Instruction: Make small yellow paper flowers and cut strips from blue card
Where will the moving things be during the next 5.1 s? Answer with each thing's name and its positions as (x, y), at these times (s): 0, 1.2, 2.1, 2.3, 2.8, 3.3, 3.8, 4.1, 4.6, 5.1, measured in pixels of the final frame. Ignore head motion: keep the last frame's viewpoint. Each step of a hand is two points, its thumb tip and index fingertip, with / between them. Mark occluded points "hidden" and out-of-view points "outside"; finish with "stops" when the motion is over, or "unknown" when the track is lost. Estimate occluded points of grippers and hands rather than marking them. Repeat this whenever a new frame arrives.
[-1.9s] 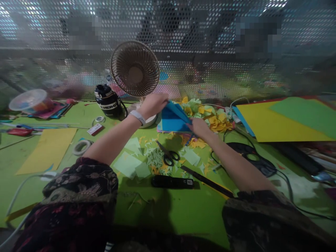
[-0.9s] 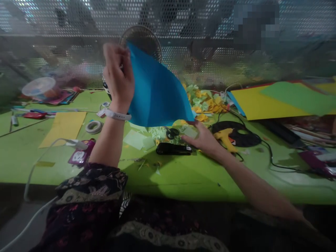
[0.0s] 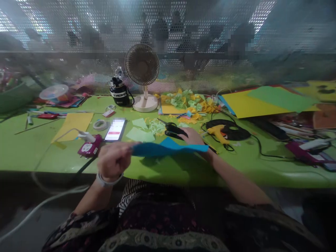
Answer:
blue card sheet: hidden (170, 148) (166, 153) (164, 149) (165, 146) (164, 149) (162, 152) (159, 146) (162, 141) (159, 139)
right hand: (179, 134)/(177, 130) (185, 170)/(177, 166) (183, 169)/(177, 170) (181, 166)/(175, 167) (179, 162)/(172, 163) unknown

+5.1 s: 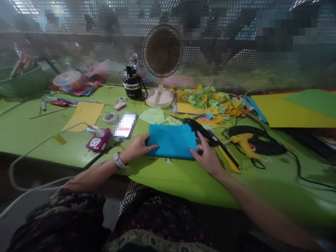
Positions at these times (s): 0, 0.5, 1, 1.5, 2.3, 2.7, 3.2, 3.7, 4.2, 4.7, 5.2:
blue card sheet: (172, 141) (172, 142) (172, 142) (170, 141) (174, 148) (174, 146) stops
left hand: (159, 147)/(150, 145) (165, 169)/(176, 156) unknown
right hand: (190, 147)/(194, 134) (189, 149)/(187, 143) (192, 148)/(190, 140) (182, 164)/(176, 152) (187, 146)/(187, 141) (188, 138)/(186, 139) (190, 142)/(195, 132) (192, 140)/(191, 133) (190, 139)/(191, 141) (189, 140)/(192, 143) (189, 142)/(192, 144)

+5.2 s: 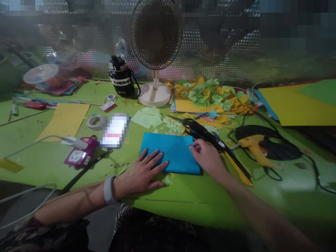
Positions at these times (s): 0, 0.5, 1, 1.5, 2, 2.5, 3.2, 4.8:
blue card sheet: (170, 153) (169, 153) (169, 152) (167, 152) (167, 151) (165, 148) stops
right hand: (190, 146)/(193, 148) (191, 145)/(192, 140) (191, 144)/(193, 139) (188, 149)/(184, 144) (168, 197)/(166, 159) (185, 188)/(182, 157) (167, 159)/(174, 163) (186, 164)/(199, 163)

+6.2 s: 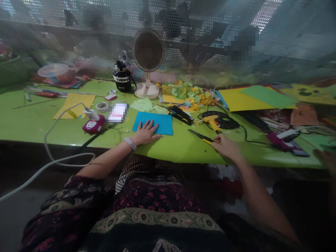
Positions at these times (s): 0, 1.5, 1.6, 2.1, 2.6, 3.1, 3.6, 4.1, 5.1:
blue card sheet: (153, 124) (156, 124) (156, 124) (156, 124) (156, 124) (156, 123) (157, 123) (161, 124) (162, 124)
yellow and black utility knife: (204, 138) (193, 137) (191, 137) (189, 135) (189, 138) (187, 139) (182, 137) (186, 138) (178, 139)
right hand: (212, 143)/(214, 141) (189, 140)/(197, 139) (187, 140)/(195, 138) (186, 138)/(192, 137) (185, 140)/(191, 139) (183, 140)/(188, 139) (179, 139)/(184, 138) (182, 139)/(186, 138) (176, 141)/(178, 138)

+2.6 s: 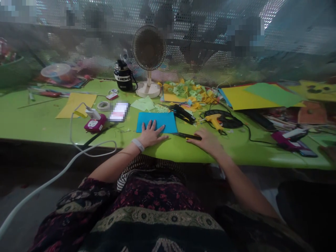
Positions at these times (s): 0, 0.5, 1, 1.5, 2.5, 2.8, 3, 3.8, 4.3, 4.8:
yellow and black utility knife: (191, 137) (188, 138) (183, 136) (188, 136) (180, 137) (173, 136) (175, 137) (164, 135) (163, 137) (160, 140)
right hand: (186, 139)/(192, 137) (184, 139)/(189, 138) (180, 138)/(185, 137) (184, 138)/(187, 137) (177, 140)/(179, 137) (171, 138)/(174, 135) (172, 140)/(176, 137) (163, 139)/(168, 136) (160, 139)/(165, 136) (162, 144)/(166, 140)

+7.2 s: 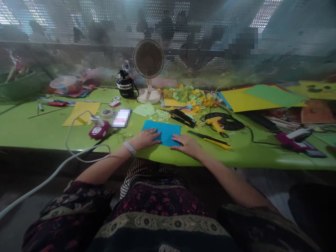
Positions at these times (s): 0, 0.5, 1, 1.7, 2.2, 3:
blue card sheet: (162, 133) (162, 130) (163, 130) (165, 117) (162, 126) (162, 124)
right hand: (171, 148)/(169, 139) (174, 139)/(172, 134) (175, 136)/(175, 138) (180, 117)/(181, 119) (173, 137)/(173, 138) unknown

